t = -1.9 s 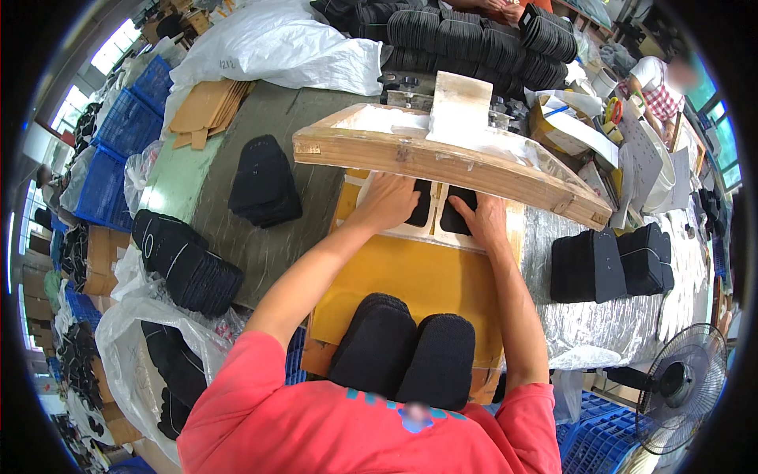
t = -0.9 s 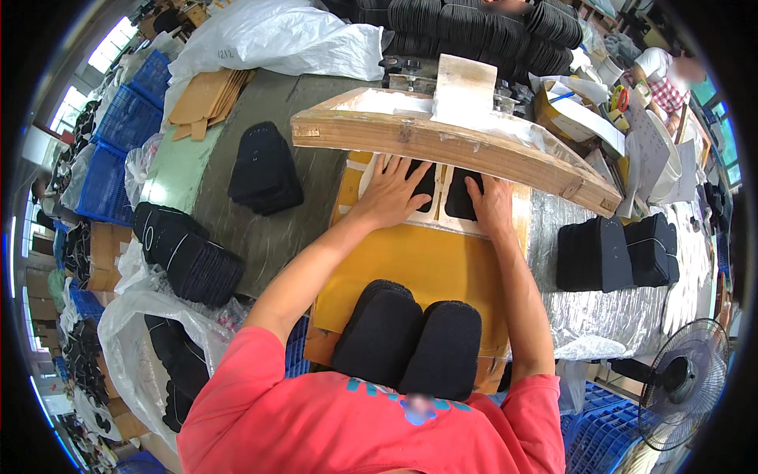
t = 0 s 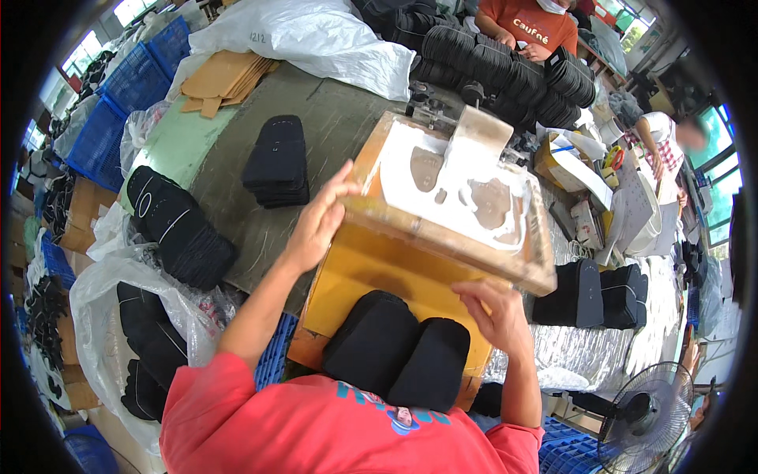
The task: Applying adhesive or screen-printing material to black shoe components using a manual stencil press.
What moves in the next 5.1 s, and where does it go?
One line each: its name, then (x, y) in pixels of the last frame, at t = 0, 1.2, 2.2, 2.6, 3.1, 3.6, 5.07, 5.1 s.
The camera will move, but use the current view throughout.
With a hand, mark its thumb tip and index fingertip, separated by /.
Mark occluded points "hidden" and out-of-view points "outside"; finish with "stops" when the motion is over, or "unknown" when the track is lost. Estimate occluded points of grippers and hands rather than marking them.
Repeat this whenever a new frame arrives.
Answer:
wooden screen-printing frame: (450, 199) (443, 205) (468, 192) (482, 171) (472, 168) stops
wooden squeegee: (478, 142) (457, 230) (496, 137) stops
black fabric shoe piece: (418, 203) (418, 203) (418, 203) (418, 203) (415, 200) (385, 210) (283, 153) (288, 149)
black fabric shoe piece: hidden hidden hidden (469, 225) (535, 285) (583, 289) (592, 295) (592, 295)
left hand: (343, 206)/(358, 188) (352, 239)/(351, 232) (341, 186)/(349, 178) (326, 127)/(350, 112) (391, 188)/(398, 174) (347, 195)/(349, 185) (281, 163)/(277, 133) (286, 165)/(284, 132)
right hand: (466, 299)/(459, 286) (478, 227)/(475, 221) (565, 260)/(556, 253) (492, 223)/(496, 217) (558, 276)/(562, 260) (602, 283)/(606, 273) (450, 374)/(466, 336) (450, 373)/(463, 338)

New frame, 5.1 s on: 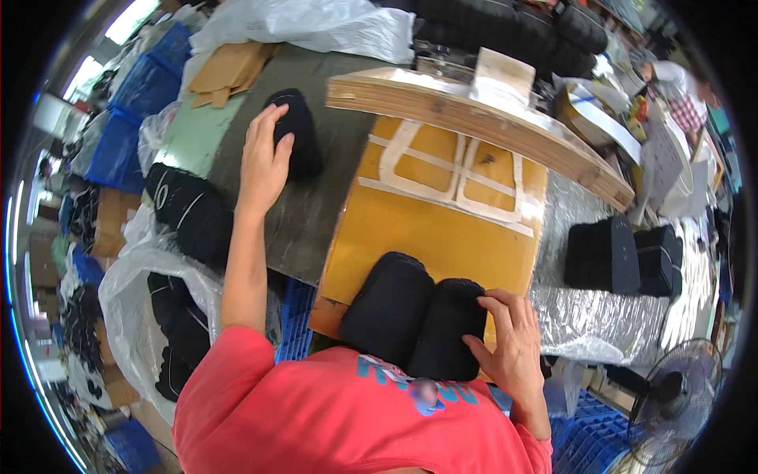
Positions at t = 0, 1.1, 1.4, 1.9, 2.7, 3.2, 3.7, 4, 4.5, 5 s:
wooden screen-printing frame: (483, 116) (483, 116) (483, 116) (483, 116) (483, 116) (483, 116) (483, 116) (496, 116) (461, 159) (453, 155)
wooden squeegee: (502, 82) (502, 82) (502, 82) (502, 82) (502, 82) (502, 82) (502, 82) (502, 82) (497, 107) (450, 101)
black fabric shoe piece: (449, 328) (487, 182) (486, 179) (489, 180) (485, 181) (486, 182) (486, 184) (493, 181) hidden hidden
black fabric shoe piece: (387, 306) (394, 307) (393, 307) (419, 170) (434, 165) stops
left hand: (289, 138)/(282, 107) (390, 300)/(405, 275) (386, 298)/(394, 289) (407, 153)/(412, 139) (450, 165)/(451, 135) (449, 168)/(445, 136) (441, 166)/(439, 134) (320, 95)/(338, 69) (365, 203)/(370, 188) (370, 204)/(374, 190)
right hand: (473, 340)/(484, 301) (475, 172)/(493, 150) (466, 183)/(494, 148) (470, 181)/(497, 148) (468, 180)/(493, 148) (483, 182)/(498, 156) (482, 183)/(497, 158) (490, 185)/(504, 162) (525, 138)/(527, 104) (459, 104)/(459, 96)

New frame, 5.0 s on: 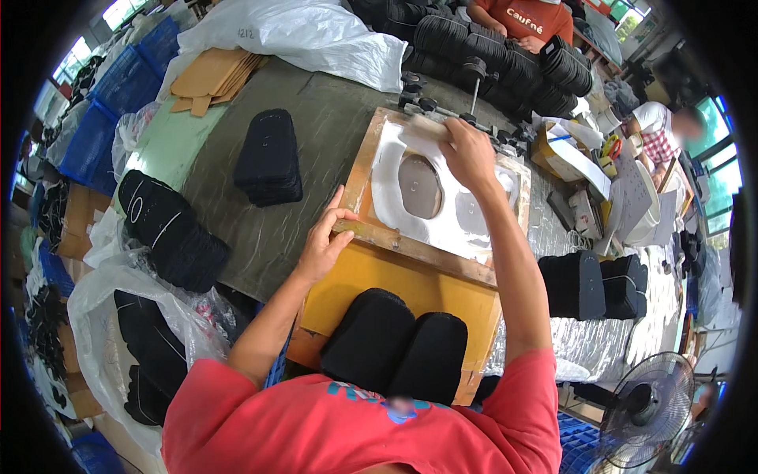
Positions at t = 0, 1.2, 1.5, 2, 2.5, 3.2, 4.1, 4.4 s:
wooden screen-printing frame: (436, 193) (444, 198) (445, 198) (484, 180) (476, 164) stops
wooden squeegee: (434, 135) (480, 203) (475, 182) (483, 124) stops
black fabric shoe piece: hidden hidden hidden (482, 228) (478, 222) (593, 291) stops
black fabric shoe piece: (425, 203) (425, 203) (425, 203) (425, 203) (411, 198) (402, 190) (272, 145) (276, 144)
left hand: (348, 235)/(353, 221) (346, 232)/(352, 219) (344, 233)/(349, 218) (342, 152)/(350, 124) (376, 186)/(381, 175) (383, 182)/(387, 170) (247, 144)/(251, 134) (255, 138)/(255, 128)
right hand: (443, 141)/(444, 133) (496, 212)/(491, 198) (489, 195)/(490, 182) (620, 230)/(618, 220) (487, 208)/(498, 198) (602, 284)/(605, 270) (540, 323)/(566, 285) (443, 361)/(463, 309)

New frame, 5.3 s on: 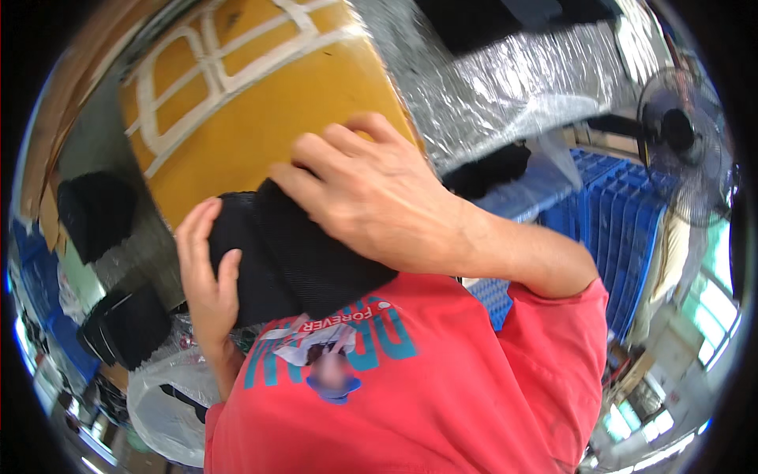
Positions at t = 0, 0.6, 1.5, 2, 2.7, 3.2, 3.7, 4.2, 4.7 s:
wooden screen-printing frame: (77, 77) (77, 77) (77, 77) (77, 77) (77, 77) (77, 77) (77, 77) (77, 77) (130, 71)
black fabric shoe piece: (246, 258) (247, 267) (190, 95) (194, 87) (195, 83) (194, 85) (191, 88) (184, 91) hidden
black fabric shoe piece: (326, 243) (326, 243) (320, 244) (326, 236) (273, 30) (254, 40) (249, 38) (251, 41) hidden
left hand: (231, 252)/(215, 204) (237, 249)/(211, 213) (171, 75)/(163, 55) (216, 76)/(187, 54) (220, 62)/(196, 37) (212, 66)/(190, 47) (221, 73)/(197, 47) (152, 96)/(132, 88) (86, 217)/(98, 173)
right hand: (318, 208)/(283, 169) (312, 201)/(315, 183) (331, 214)/(293, 182) (347, 209)/(324, 182) outside (239, 48)/(241, 8) (246, 70)/(237, 11) (248, 51)/(243, 8) (279, 115)/(251, 98)

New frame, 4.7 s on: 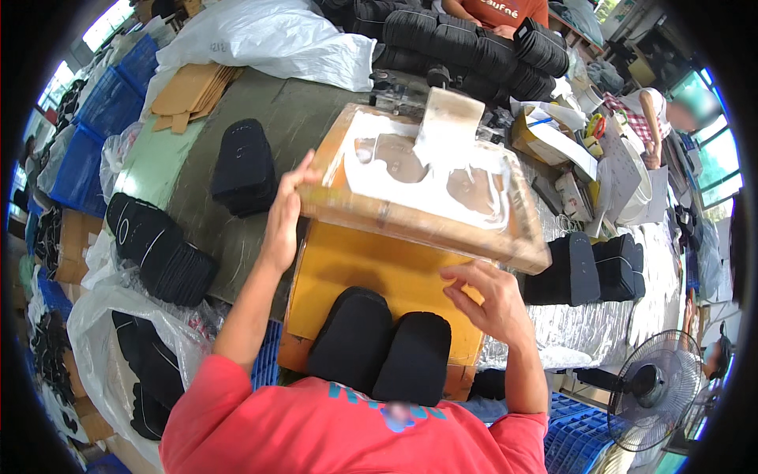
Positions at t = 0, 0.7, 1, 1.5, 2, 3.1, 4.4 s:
wooden screen-printing frame: (426, 181) (413, 188) (418, 191) (421, 187) (423, 191) (445, 154) (445, 154)
wooden squeegee: (449, 124) (453, 225) (453, 173) (400, 149) (445, 129) (451, 108) (451, 108)
black fabric shoe piece: hidden hidden hidden hidden hidden (377, 192) (240, 150)
black fabric shoe piece: hidden hidden hidden hidden hidden (465, 235) (585, 265)
left hand: (294, 192)/(318, 176) (322, 232)/(323, 227) (326, 231)/(326, 227) (332, 230)/(333, 227) (324, 224)/(327, 221) (358, 182)/(367, 153) (219, 157)/(224, 140)
right hand: (455, 287)/(452, 267) (471, 215)/(464, 209) (470, 177)/(469, 169) (413, 151)/(409, 143) (466, 123)/(460, 110) (485, 239)/(489, 226) (574, 292)/(601, 257)

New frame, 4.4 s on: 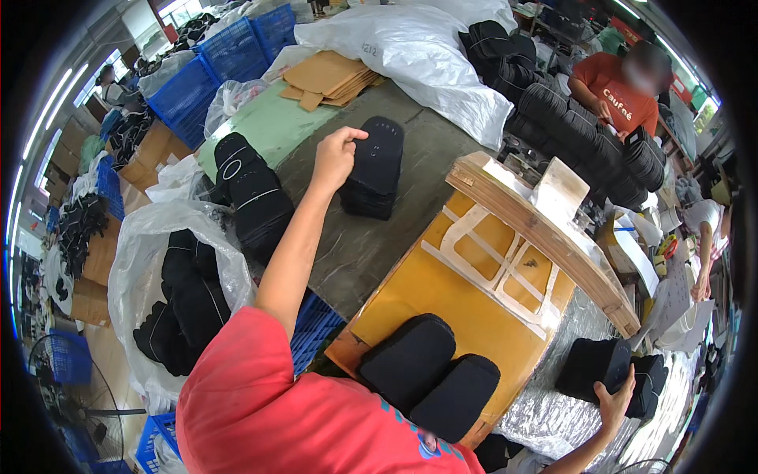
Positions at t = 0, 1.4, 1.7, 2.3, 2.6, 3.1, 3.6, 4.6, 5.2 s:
wooden screen-printing frame: (547, 232) (547, 232) (547, 232) (547, 232) (547, 232) (547, 232) (547, 232) (547, 232) (567, 241)
black fabric shoe piece: (375, 154) (387, 169) stops
black fabric shoe piece: (457, 396) (536, 290) (521, 278) (525, 276) (523, 273) (520, 272) (521, 277) (523, 275) (529, 278)
black fabric shoe piece: (406, 358) (406, 358) (406, 358) (408, 362) (409, 360) (477, 246) (483, 251) (485, 250) (487, 246)
left hand: (353, 150)/(363, 138) (400, 161)/(406, 160) (411, 288)/(429, 267) (418, 355)/(446, 339) (415, 353)/(440, 342) (487, 221)/(496, 212) (496, 258)/(503, 225) (500, 255)/(513, 234) (436, 157)/(453, 138)
right hand: (597, 389)/(631, 365) (559, 278)/(566, 269) (518, 268)/(537, 248) (515, 271)/(541, 251) (506, 276)/(539, 249) (499, 276)/(534, 247) (504, 278)/(536, 251) (516, 273)/(541, 254) (525, 281)/(539, 265)

